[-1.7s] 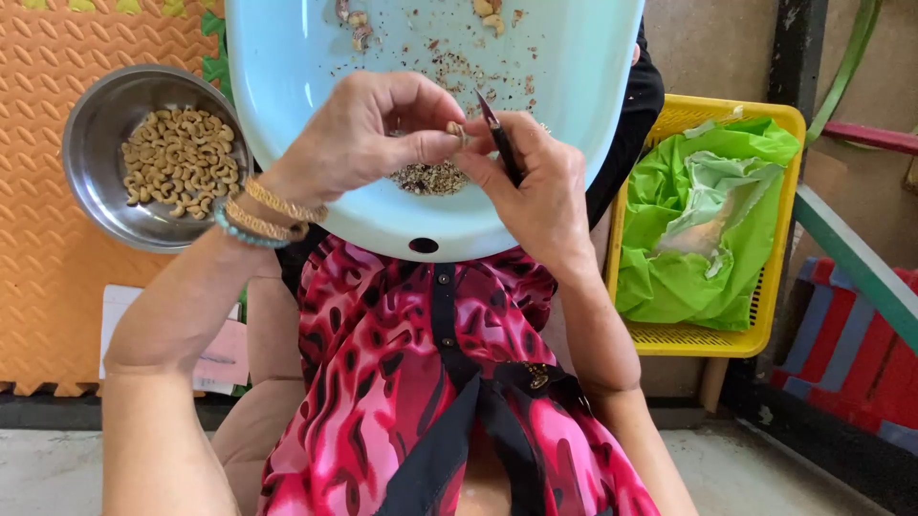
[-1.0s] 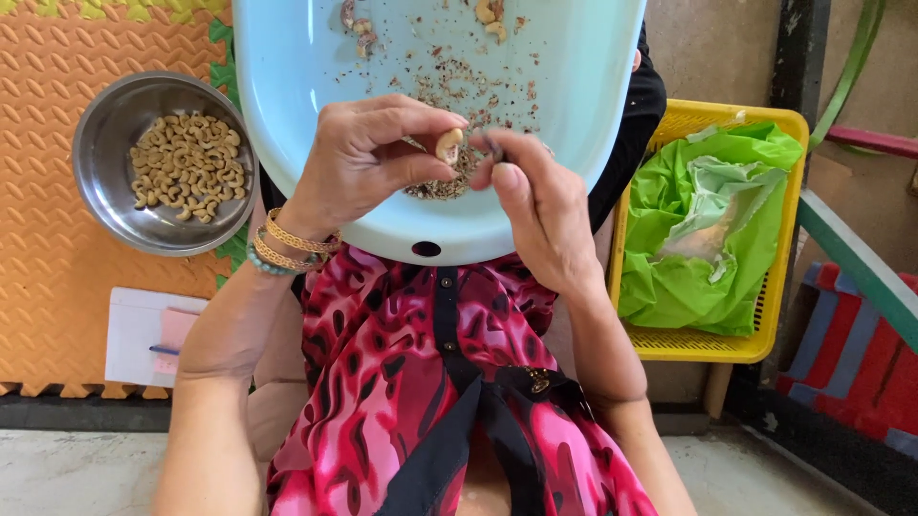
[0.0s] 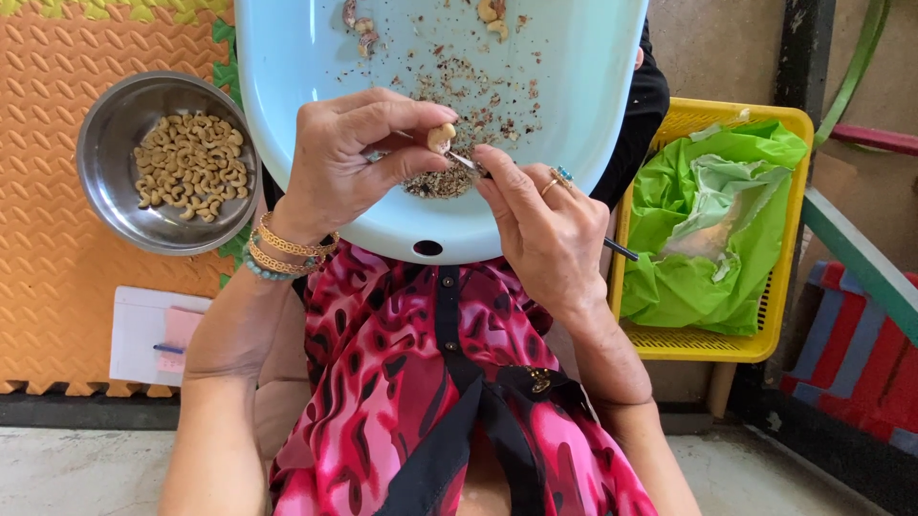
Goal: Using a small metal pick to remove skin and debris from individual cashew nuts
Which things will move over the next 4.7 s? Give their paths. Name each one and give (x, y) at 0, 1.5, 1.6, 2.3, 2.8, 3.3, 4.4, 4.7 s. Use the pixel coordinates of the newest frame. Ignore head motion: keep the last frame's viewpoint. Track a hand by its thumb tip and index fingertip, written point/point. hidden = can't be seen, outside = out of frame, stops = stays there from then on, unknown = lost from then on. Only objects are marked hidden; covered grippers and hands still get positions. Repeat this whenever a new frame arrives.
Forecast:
pale cashew nut: (440, 138) (435, 138) (434, 139) (434, 141) (431, 135) (446, 140) (441, 159) (444, 157)
black-handled metal pick: (483, 171) (478, 174) (477, 175) (471, 176) (468, 169) (467, 167) (468, 186) (466, 183)
left hand: (448, 164)/(446, 119) (428, 149)/(433, 128) (428, 149)/(433, 128) (421, 150)/(432, 134) (421, 141)/(429, 131) (430, 145)/(445, 136) (452, 183)/(449, 140) (446, 182)/(446, 140)
right hand: (483, 177)/(485, 150) (476, 177)/(478, 150) (475, 179)/(477, 151) (473, 177)/(471, 156) (475, 176)/(462, 157) (473, 173)/(461, 154) (470, 189)/(457, 168) (470, 185)/(458, 163)

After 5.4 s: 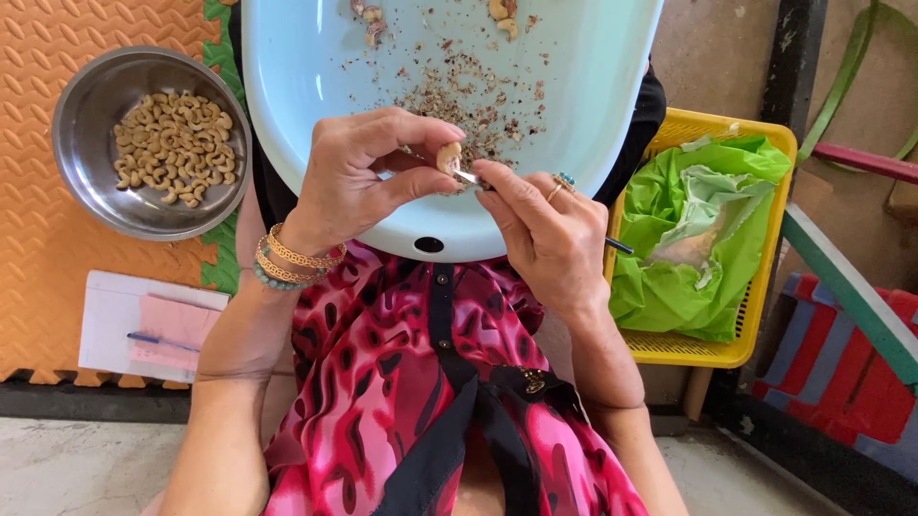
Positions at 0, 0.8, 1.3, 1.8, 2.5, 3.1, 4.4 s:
pale cashew nut: (449, 156) (444, 145) (447, 136) (441, 134) (436, 110) (445, 121) (435, 136)
black-handled metal pick: (485, 183) (479, 174) (483, 170) (477, 166) (472, 147) (478, 151) (486, 163)
left hand: (458, 180)/(459, 139) (450, 161)/(448, 126) (456, 153)/(449, 117) (451, 150)/(444, 114) (450, 128)/(438, 100) (450, 140)/(449, 95) (434, 156)/(449, 118)
right hand: (486, 185)/(478, 164) (486, 180)/(476, 159) (488, 173)/(477, 150) (483, 172)/(473, 149) (468, 154)/(476, 129) (478, 163)/(479, 139) (485, 172)/(484, 145)

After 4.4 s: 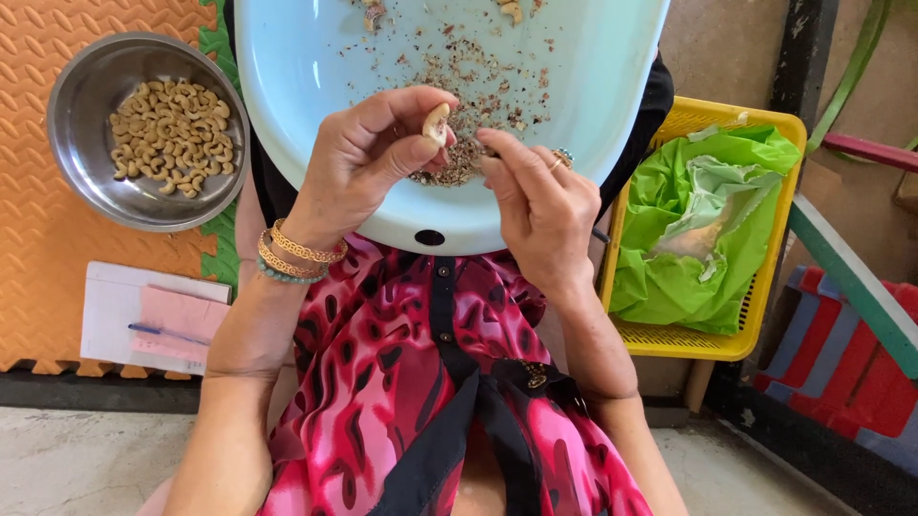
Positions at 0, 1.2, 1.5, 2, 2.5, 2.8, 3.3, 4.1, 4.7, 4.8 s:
pale cashew nut: (436, 123) (437, 128) (436, 130) (438, 132) (434, 137) (435, 133) (440, 128) (447, 141) stops
black-handled metal pick: (489, 152) (467, 148) (474, 150) (476, 163) (468, 160) (469, 153) (476, 147) (492, 146) stops
right hand: (488, 161)/(487, 133) (465, 150)/(468, 131) (472, 157)/(472, 130) (473, 169)/(470, 146) (472, 160)/(464, 142) (477, 153)/(466, 134) (475, 152)/(463, 128) (498, 148)/(476, 136) (495, 148)/(472, 144) (495, 147)/(473, 144)

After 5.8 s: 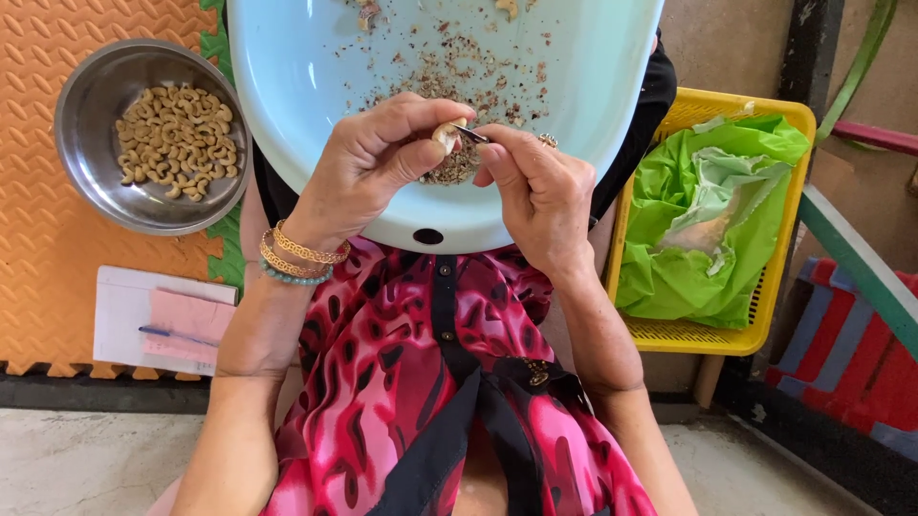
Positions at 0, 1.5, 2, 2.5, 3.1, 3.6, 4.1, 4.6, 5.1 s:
pale cashew nut: (448, 133) (445, 126) (448, 122) (442, 120) (446, 116) (446, 109) (449, 109) (436, 101) (439, 99)
left hand: (442, 150)/(466, 110) (440, 137)/(467, 109) (441, 131)/(467, 102) (442, 142)/(449, 101) (441, 133)/(446, 97) (440, 126)/(446, 85) (442, 127)/(449, 92) (430, 118)/(436, 78) (430, 114)/(436, 76)
right hand: (489, 148)/(477, 136) (483, 141)/(476, 134) (477, 142)/(466, 137) (487, 144)/(480, 124) (476, 148)/(469, 122) (453, 153)/(463, 115) (461, 139)/(461, 115) (473, 148)/(477, 119) (475, 148)/(481, 120)

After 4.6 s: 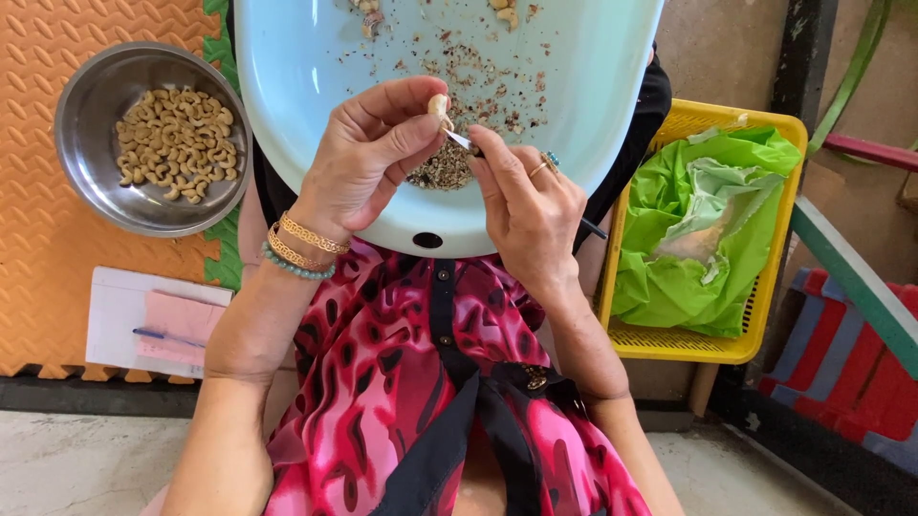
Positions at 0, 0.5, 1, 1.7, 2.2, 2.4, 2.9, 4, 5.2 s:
pale cashew nut: (439, 110) (442, 109) (454, 130) (448, 127) (445, 129) (446, 132) (445, 139) (446, 122) (436, 132)
black-handled metal pick: (476, 151) (476, 148) (493, 138) (479, 158) (476, 160) (475, 160) (470, 164) (474, 149) (473, 159)
left hand: (433, 127)/(439, 88) (433, 123)/(439, 86) (445, 141)/(455, 105) (436, 134)/(450, 100) (439, 155)/(449, 108) (449, 160)/(452, 112) (443, 163)/(449, 116) (441, 146)/(447, 94) (437, 156)/(436, 107)
right hand: (474, 156)/(478, 129) (476, 157)/(482, 130) (492, 147)/(494, 118) (479, 163)/(479, 142) (477, 167)/(475, 143) (475, 165)/(477, 142) (472, 172)/(467, 148) (475, 155)/(461, 134) (479, 165)/(464, 141)

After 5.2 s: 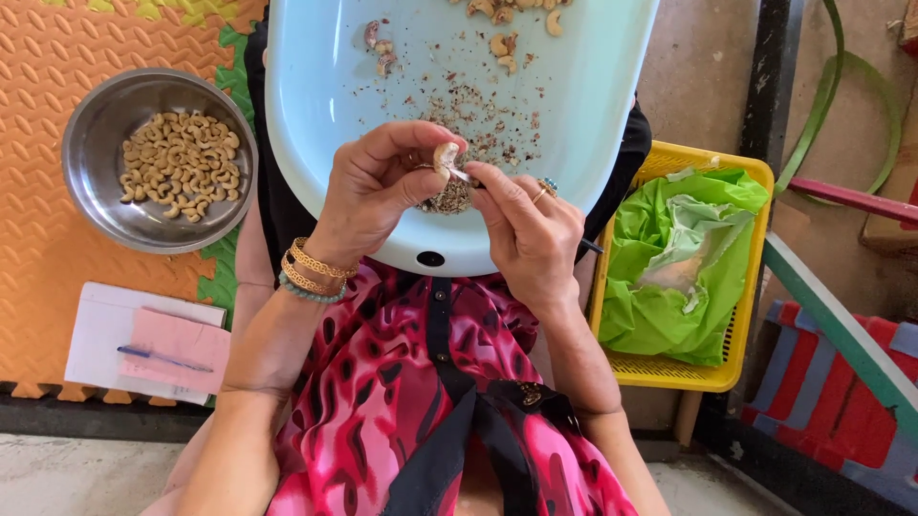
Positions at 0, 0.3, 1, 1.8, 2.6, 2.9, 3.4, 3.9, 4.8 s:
black-handled metal pick: (476, 182) (472, 179) (497, 172) (476, 183) (478, 185) (477, 192) (476, 182) (488, 178) (475, 188)
left hand: (444, 179)/(444, 136) (440, 177)/(442, 131) (439, 178)/(441, 133) (444, 178)/(448, 137) (441, 175)/(442, 137) (452, 196)/(454, 146) (446, 182)/(451, 141) (447, 179)/(446, 136) (457, 192)/(455, 151)
right hand: (482, 188)/(469, 166) (477, 183)/(468, 164) (500, 175)/(486, 156) (478, 186)/(469, 167) (478, 189)/(471, 167) (478, 194)/(470, 175) (476, 184)/(473, 162) (490, 185)/(482, 159) (479, 192)/(474, 176)

